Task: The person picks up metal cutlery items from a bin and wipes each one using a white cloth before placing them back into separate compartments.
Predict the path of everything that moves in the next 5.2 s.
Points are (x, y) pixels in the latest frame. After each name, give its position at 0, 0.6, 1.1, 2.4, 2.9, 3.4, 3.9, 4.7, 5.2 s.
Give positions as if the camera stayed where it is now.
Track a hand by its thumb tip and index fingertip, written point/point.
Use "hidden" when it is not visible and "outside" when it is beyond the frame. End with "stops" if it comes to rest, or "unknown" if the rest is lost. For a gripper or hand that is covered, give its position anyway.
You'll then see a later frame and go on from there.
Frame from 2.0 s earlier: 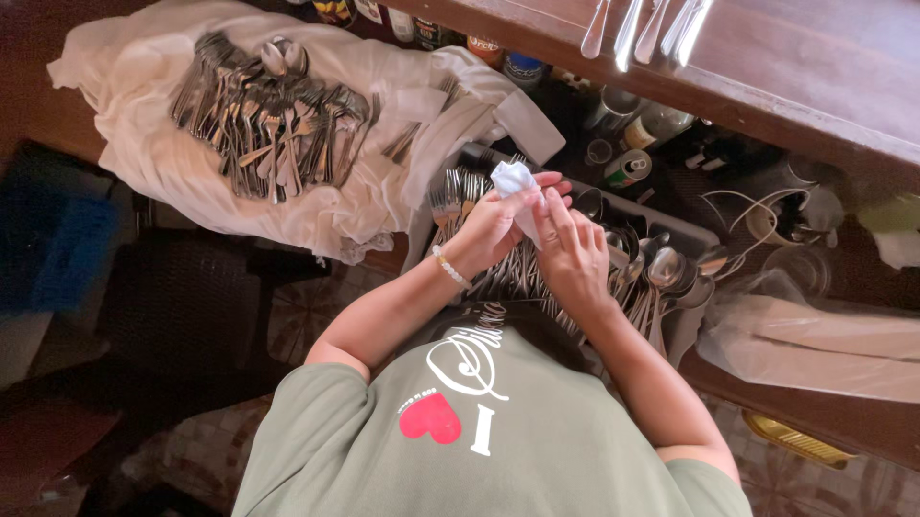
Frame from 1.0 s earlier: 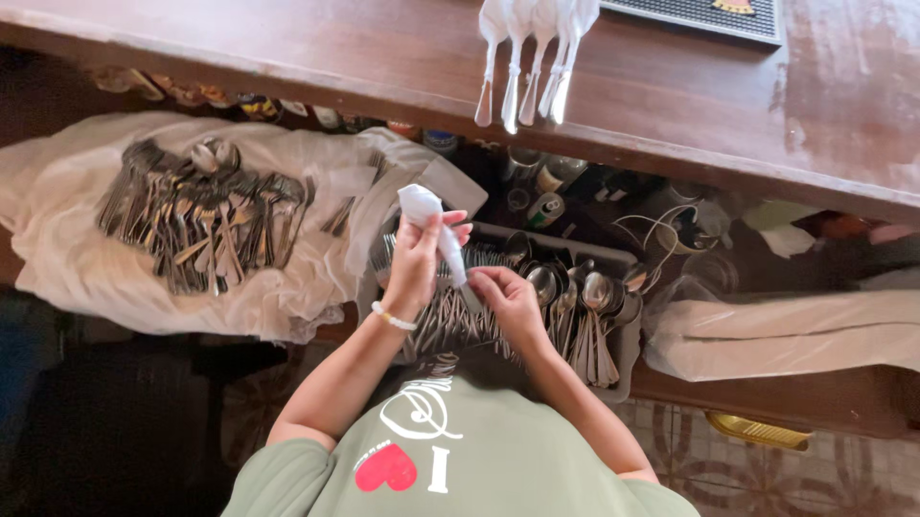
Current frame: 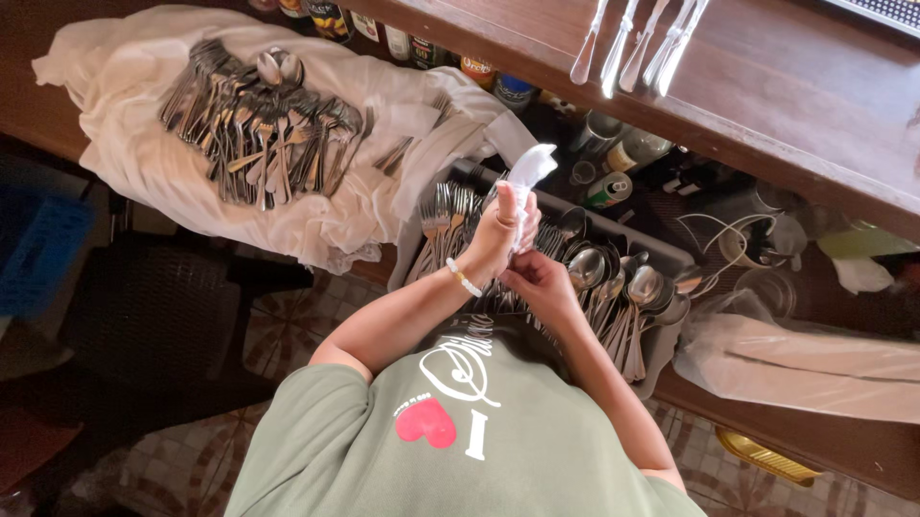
cutlery wrapped in a white napkin: (523, 195) (525, 192) (531, 227) (538, 197) (533, 196) (536, 202) (566, 136) (683, 50) (684, 34)
folded white paper napkin: (513, 138) (513, 138) (513, 138) (513, 138) (513, 138) (513, 138) (513, 138) (513, 138) (494, 116)
left hand: (500, 186)/(525, 220) (510, 187)/(523, 223) (542, 207)/(547, 236) (520, 201)/(546, 209) (535, 226)/(541, 221) (539, 225)/(543, 218) (517, 190)/(527, 179) (389, 203)/(377, 187) (399, 194)/(394, 177)
right hand: (503, 273)/(505, 267) (507, 271)/(509, 262) (531, 307)/(507, 313) (520, 278)/(517, 277) (521, 271)/(525, 268) (520, 265)/(534, 266) (558, 212)/(571, 211) (628, 80)/(628, 70) (503, 131)/(505, 129)

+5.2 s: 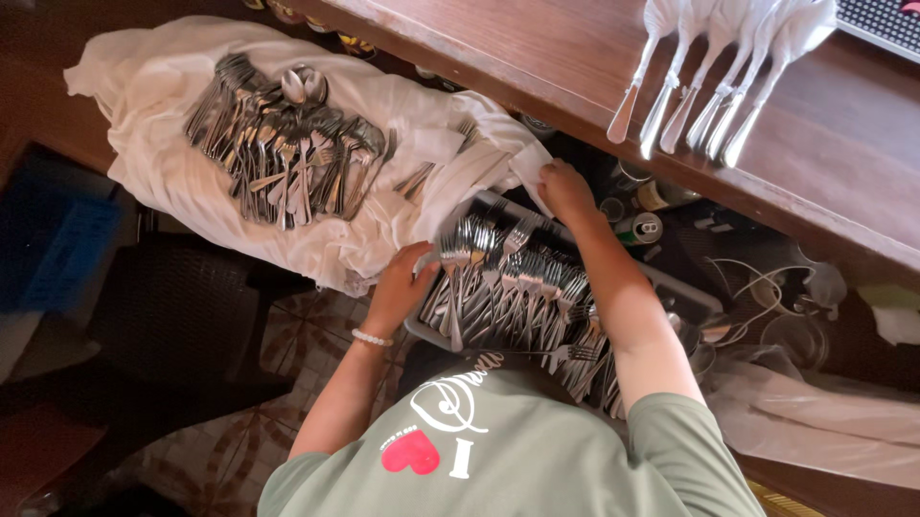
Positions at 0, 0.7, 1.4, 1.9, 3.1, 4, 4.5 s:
folded white paper napkin: (533, 169) (569, 218) (625, 282) (587, 278) (602, 282) (586, 313) (581, 312)
unfolded white paper napkin: hidden hidden (484, 223) (566, 272) (574, 283) (556, 299) (554, 294)
left hand: (435, 265)/(430, 246) (499, 270)/(498, 243) (495, 247)/(512, 246) (576, 317)/(575, 291) (570, 304)/(576, 298) (541, 272)/(567, 276) (552, 286)/(565, 277)
right hand: (542, 186)/(544, 183) (599, 238)/(597, 230) (632, 303)/(632, 294) (593, 312)/(594, 306) (596, 310)/(599, 300) (586, 318)/(582, 309) (587, 313)/(581, 304)

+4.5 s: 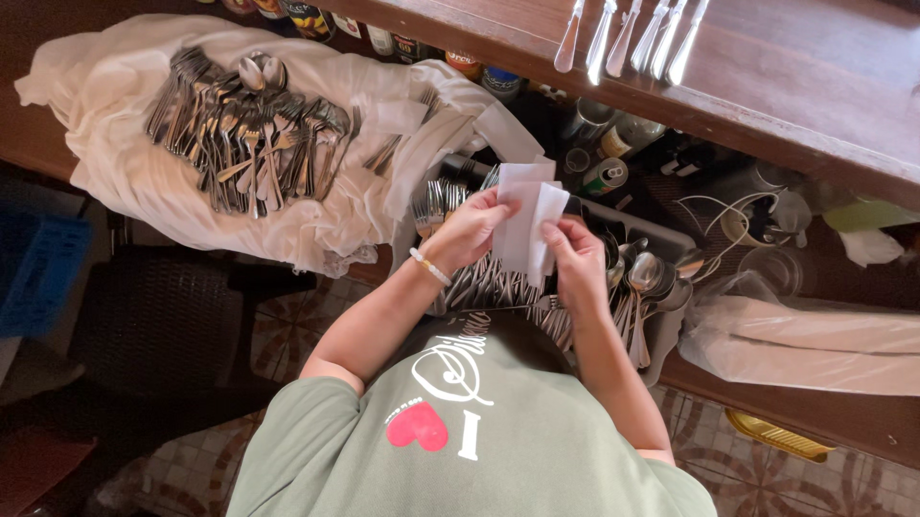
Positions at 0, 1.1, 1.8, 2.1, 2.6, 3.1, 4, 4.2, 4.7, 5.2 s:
folded white paper napkin: (546, 230) (558, 192) (562, 188) (565, 188) (561, 190) (556, 206) (524, 219) (547, 167) (497, 114) (497, 130)
unfolded white paper napkin: (519, 213) (531, 195) (531, 196) (534, 197) (533, 199) (528, 206) (488, 198) (450, 190) (363, 169) (368, 170)
metal fork and spoon pair: hidden hidden hidden hidden hidden hidden hidden hidden (481, 179) (464, 192)
left hand: (516, 204)/(528, 195) (533, 208)/(543, 194) (548, 226)/(553, 208) (546, 223)/(552, 208) (534, 210)/(541, 199) (519, 202)/(535, 199) (480, 193)/(487, 187) (417, 178)/(428, 170) (352, 172)/(351, 158) (367, 175)/(365, 164)
right hand: (550, 227)/(545, 222) (553, 213)/(554, 209) (558, 211)/(559, 208) (559, 212)/(560, 211) (553, 212)/(556, 209) (564, 210)/(559, 206) (537, 208)/(534, 209) (564, 161)/(566, 165) (506, 122)/(505, 115) (452, 214)/(458, 190)

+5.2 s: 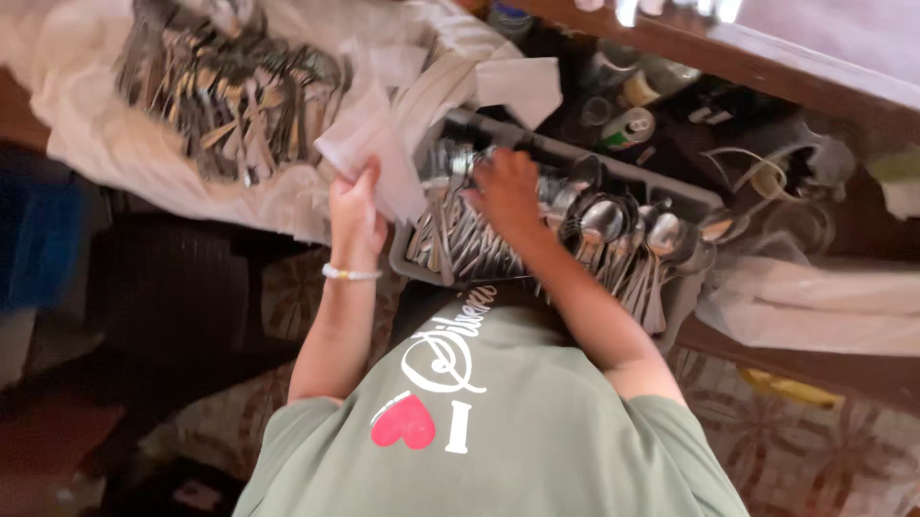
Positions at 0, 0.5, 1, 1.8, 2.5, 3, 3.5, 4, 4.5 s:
unfolded white paper napkin: (371, 151) (405, 181) (391, 186) (442, 195) (500, 198) (502, 220) (513, 214) (517, 214) (522, 243)
metal fork and spoon pair: (480, 167) (496, 178) (612, 236) (653, 251) (593, 247) (548, 241) (548, 243) (547, 241) (582, 302)
left hand: (370, 158)/(367, 143) (392, 182)/(393, 165) (382, 183)/(380, 162) (430, 200)/(433, 182) (491, 213)/(503, 196) (468, 198)/(512, 214) (504, 209)/(525, 209) (509, 227)/(527, 216) (497, 250)/(521, 241)
right hand: (467, 195)/(473, 168) (513, 172)/(516, 171) (602, 274)/(598, 267) (655, 276)/(659, 274) (602, 276)/(602, 266) (563, 278)/(560, 271) (558, 274)/(556, 268) (559, 274)/(559, 257) (567, 254)/(537, 197)

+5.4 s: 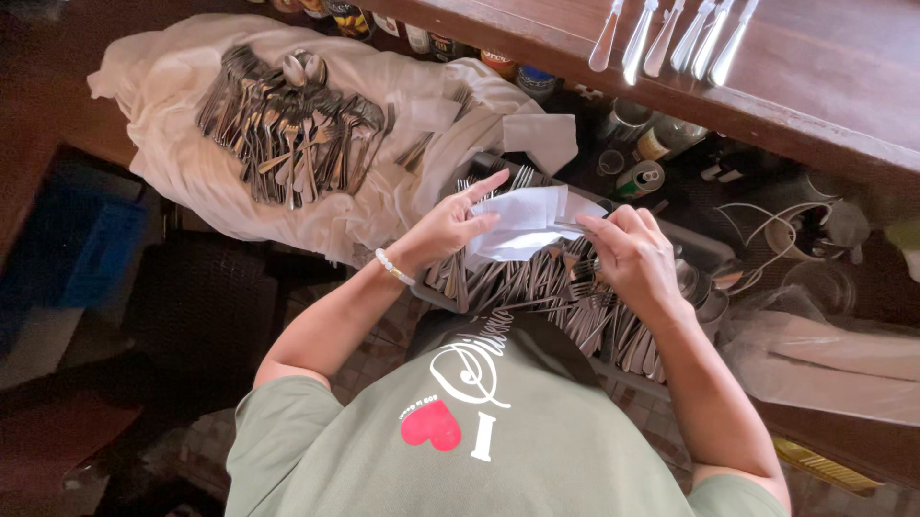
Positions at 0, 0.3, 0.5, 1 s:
metal fork and spoon pair: (572, 228) (571, 218) (585, 194) (584, 187)
left hand: (498, 220)/(513, 189) (499, 210)/(517, 194) (489, 200)/(507, 185) (483, 205)/(499, 189)
right hand: (592, 237)/(581, 218) (561, 239)/(572, 196) (527, 253)/(527, 229) (570, 197)/(570, 188)

